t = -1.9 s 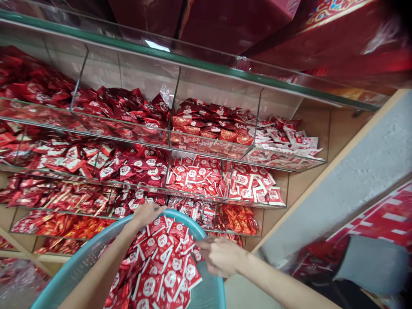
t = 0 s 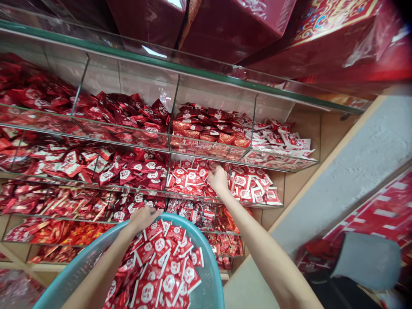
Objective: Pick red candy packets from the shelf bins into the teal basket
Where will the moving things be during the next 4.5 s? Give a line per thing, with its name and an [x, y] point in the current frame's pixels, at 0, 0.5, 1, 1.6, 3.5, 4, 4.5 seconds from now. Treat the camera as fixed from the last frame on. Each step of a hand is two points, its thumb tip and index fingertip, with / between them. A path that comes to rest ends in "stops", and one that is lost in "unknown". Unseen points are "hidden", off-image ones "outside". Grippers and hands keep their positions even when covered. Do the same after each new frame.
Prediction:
teal plastic basket: [138, 273] [137, 278] [136, 282] [134, 282] [137, 275] stops
red candy packet with round white logo: [211, 176] [215, 179] [200, 233] [194, 237] hidden hidden hidden
right hand: [213, 172]/[211, 167] [218, 180]/[213, 172] [212, 230]/[206, 225] [205, 238]/[198, 235] unknown

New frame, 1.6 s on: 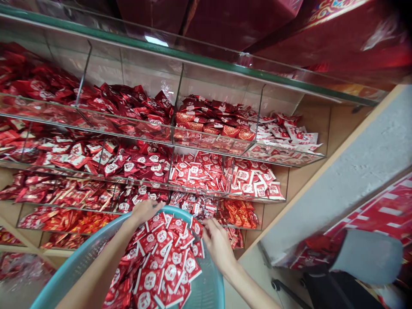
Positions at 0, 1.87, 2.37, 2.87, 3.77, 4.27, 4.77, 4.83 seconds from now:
left hand: [165, 203]/[158, 212] [163, 203]/[157, 212] [162, 203]/[154, 213] [164, 203]/[158, 212] [170, 204]/[162, 212] stops

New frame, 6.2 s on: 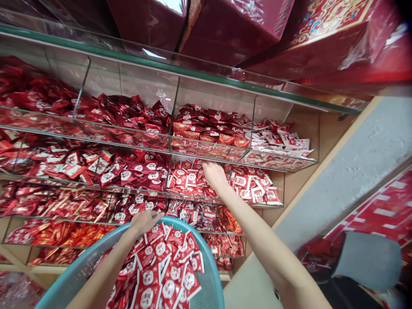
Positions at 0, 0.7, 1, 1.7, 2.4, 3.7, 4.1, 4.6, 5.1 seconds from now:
teal plastic basket: [140, 275] [137, 275] [136, 276] [133, 285] [130, 290] [141, 280] [152, 278] [156, 286] [162, 308]
red candy packet with round white logo: hidden hidden hidden [194, 194] [166, 237] hidden hidden hidden hidden
left hand: [165, 213]/[158, 221] [161, 212]/[154, 221] [161, 212]/[154, 222] [164, 213]/[156, 221] [163, 212]/[154, 222] [168, 216]/[160, 224] [180, 220]/[171, 228] [182, 230]/[175, 237] [190, 239]/[181, 249]
right hand: [207, 168]/[203, 166] [210, 159]/[210, 155] [211, 169]/[208, 170] [201, 199]/[204, 204] [168, 245]/[169, 248] [211, 252]/[207, 261] [252, 289]/[248, 284] outside outside

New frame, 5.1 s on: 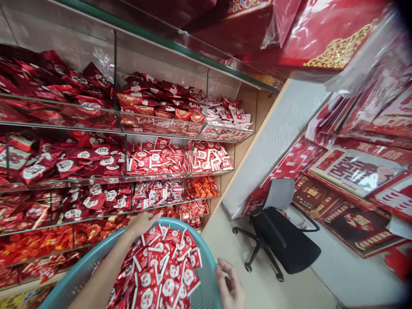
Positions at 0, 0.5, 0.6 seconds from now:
teal plastic basket: [140, 275] [191, 258] [208, 254]
left hand: [160, 215]/[153, 225] [195, 204]/[189, 213] [203, 203]/[197, 212]
right hand: [218, 266]/[218, 262] [253, 245]/[248, 239] [261, 241]/[255, 234]

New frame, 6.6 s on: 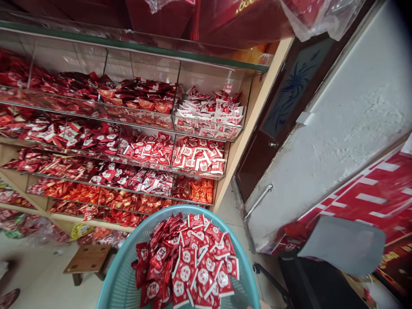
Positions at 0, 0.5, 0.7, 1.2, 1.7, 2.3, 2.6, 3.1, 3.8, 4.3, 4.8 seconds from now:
teal plastic basket: hidden [172, 271] [166, 255] [163, 247] [156, 246] [176, 240] [177, 232] [184, 227] [186, 224] [184, 226] [184, 227]

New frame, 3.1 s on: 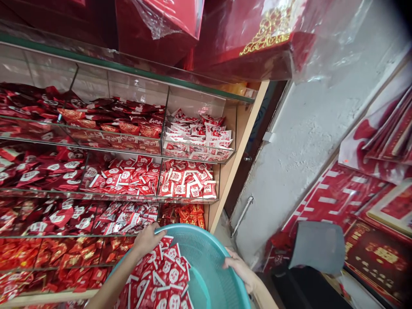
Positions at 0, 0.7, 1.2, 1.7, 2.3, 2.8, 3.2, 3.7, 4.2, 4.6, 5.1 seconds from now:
teal plastic basket: [178, 277] [179, 271] [178, 274] [177, 276] [176, 278] [176, 281] [176, 282] [174, 291] [176, 294] [177, 296] [177, 298]
red candy packet with cream edges: hidden [209, 189] [209, 189] [209, 191] [211, 192] [199, 214] [193, 220] [168, 244] [165, 248] [157, 261] [156, 264]
right hand: [226, 267]/[215, 251] [228, 210]/[225, 207] [218, 200]/[213, 194] [216, 188]/[214, 186] [222, 187]/[219, 187] [211, 206]/[211, 210] [206, 214]/[205, 218] [179, 242]/[182, 247] [172, 252]/[176, 246] [153, 276]/[158, 258] [149, 282]/[159, 262]

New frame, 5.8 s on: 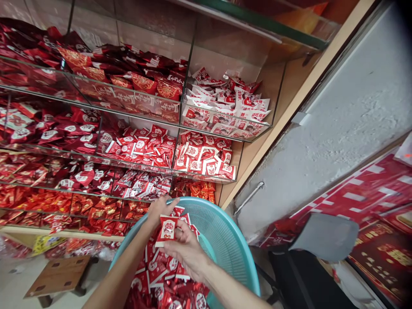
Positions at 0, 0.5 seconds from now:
red candy packet with cream edges: [167, 230] [205, 227]
right hand: [166, 242]/[171, 226] [203, 227]/[206, 228]

